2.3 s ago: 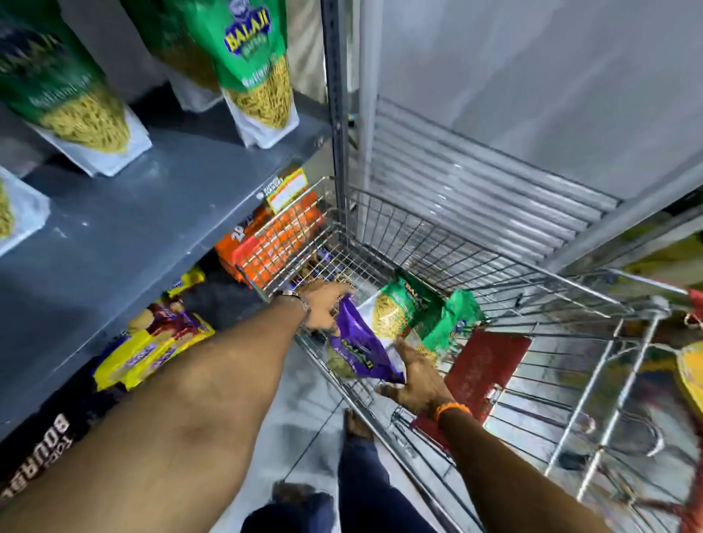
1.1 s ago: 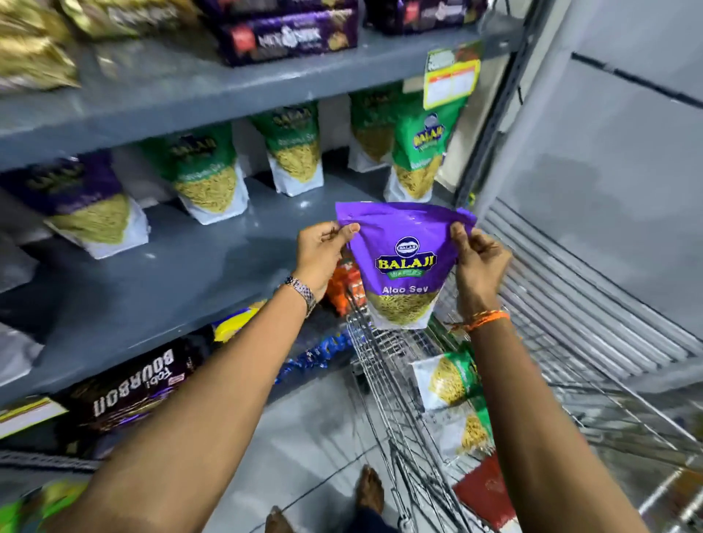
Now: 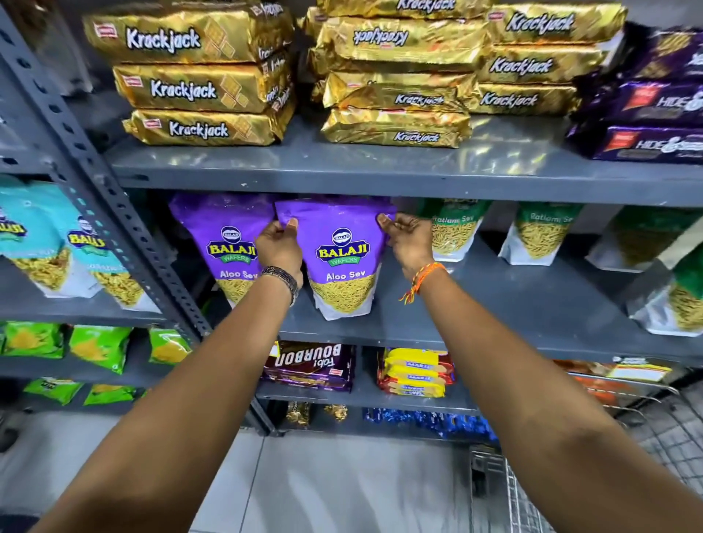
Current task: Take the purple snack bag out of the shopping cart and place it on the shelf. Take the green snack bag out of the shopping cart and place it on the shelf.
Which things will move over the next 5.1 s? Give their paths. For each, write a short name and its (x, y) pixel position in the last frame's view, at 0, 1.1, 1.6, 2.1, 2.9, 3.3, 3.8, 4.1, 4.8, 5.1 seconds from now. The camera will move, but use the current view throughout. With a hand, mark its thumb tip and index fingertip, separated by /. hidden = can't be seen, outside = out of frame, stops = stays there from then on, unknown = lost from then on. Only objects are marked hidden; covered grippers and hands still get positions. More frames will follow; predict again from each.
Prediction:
purple Balaji Aloo Sev bag: (341, 256) (354, 270) stops
green Balaji Ratlami Sev bag: outside outside outside outside outside outside (670, 338) (614, 270) (592, 272) (566, 274)
left hand: (297, 224)/(294, 225) (553, 345)/(558, 330) (661, 531)/(648, 505) outside outside outside outside (648, 227)/(644, 231) (602, 246)/(603, 236) (576, 324)/(563, 302)
right hand: (377, 224)/(384, 225) (652, 404)/(650, 391) outside outside outside outside (629, 370)/outside (605, 321)/(647, 316) (602, 306)/(665, 310) (684, 396)/outside

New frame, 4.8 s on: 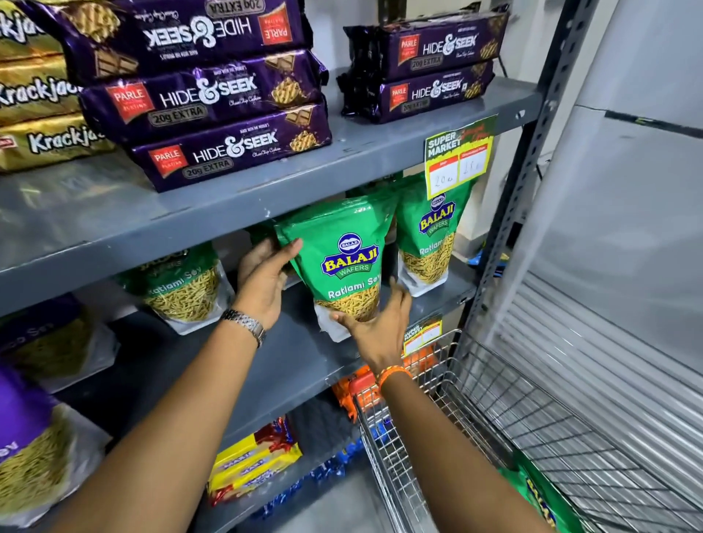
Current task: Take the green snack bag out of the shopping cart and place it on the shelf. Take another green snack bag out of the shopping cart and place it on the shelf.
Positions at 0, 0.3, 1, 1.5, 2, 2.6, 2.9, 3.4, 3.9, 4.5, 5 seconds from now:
green Balaji Ratlami Sev bag: (346, 262) (332, 271) (332, 271) (332, 271) (332, 271) (332, 271) (332, 271) (332, 271) (332, 271) (332, 271) (351, 244)
green Balaji Ratlami Sev bag: (536, 497) (536, 497) (517, 501) (512, 504) (512, 517) (453, 409) (295, 352) (212, 332) (195, 352) (185, 356) (191, 345)
left hand: (300, 255)/(297, 243) (325, 341)/(312, 320) (491, 522)/(472, 463) (479, 529)/(467, 466) outside/(458, 482) (398, 477)/(391, 389) (291, 432)/(263, 367) (229, 373)/(197, 341) (101, 315)/(135, 314) (93, 340)/(122, 339) (231, 401)/(177, 361)
right hand: (334, 312)/(392, 281) (432, 360)/(483, 347) (549, 525)/outside (551, 524)/(551, 530) outside (511, 390)/(521, 386) (372, 302)/(369, 296) (272, 273)/(263, 264) (255, 284)/(246, 305) (256, 286)/(256, 286) (302, 323)/(372, 281)

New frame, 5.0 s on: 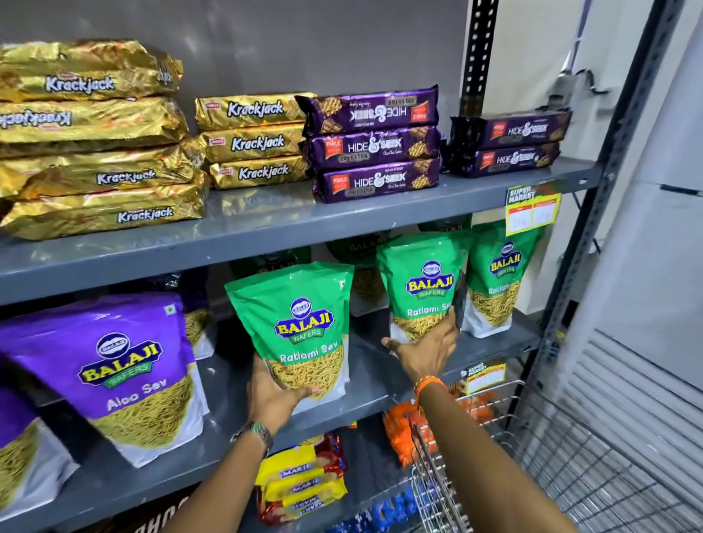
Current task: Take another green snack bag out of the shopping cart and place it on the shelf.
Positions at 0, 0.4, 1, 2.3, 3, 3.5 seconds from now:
purple Balaji Aloo Sev bag: (123, 374) (123, 374) (123, 374) (123, 374) (144, 363) (144, 365)
green Balaji Ratlami Sev bag: (425, 286) (409, 291) (406, 291) (397, 292) stops
green Balaji Ratlami Sev bag: (301, 333) (291, 328) (287, 327) (296, 325) stops
left hand: (320, 391)/(282, 349) (310, 384)/(275, 345) (307, 383)/(275, 342) (83, 436)/(85, 439) (115, 405)/(128, 391) (111, 405)/(119, 388)
right hand: (383, 339)/(448, 313) (377, 349)/(434, 310) (375, 349)/(434, 312) (189, 397)/(206, 369) stops

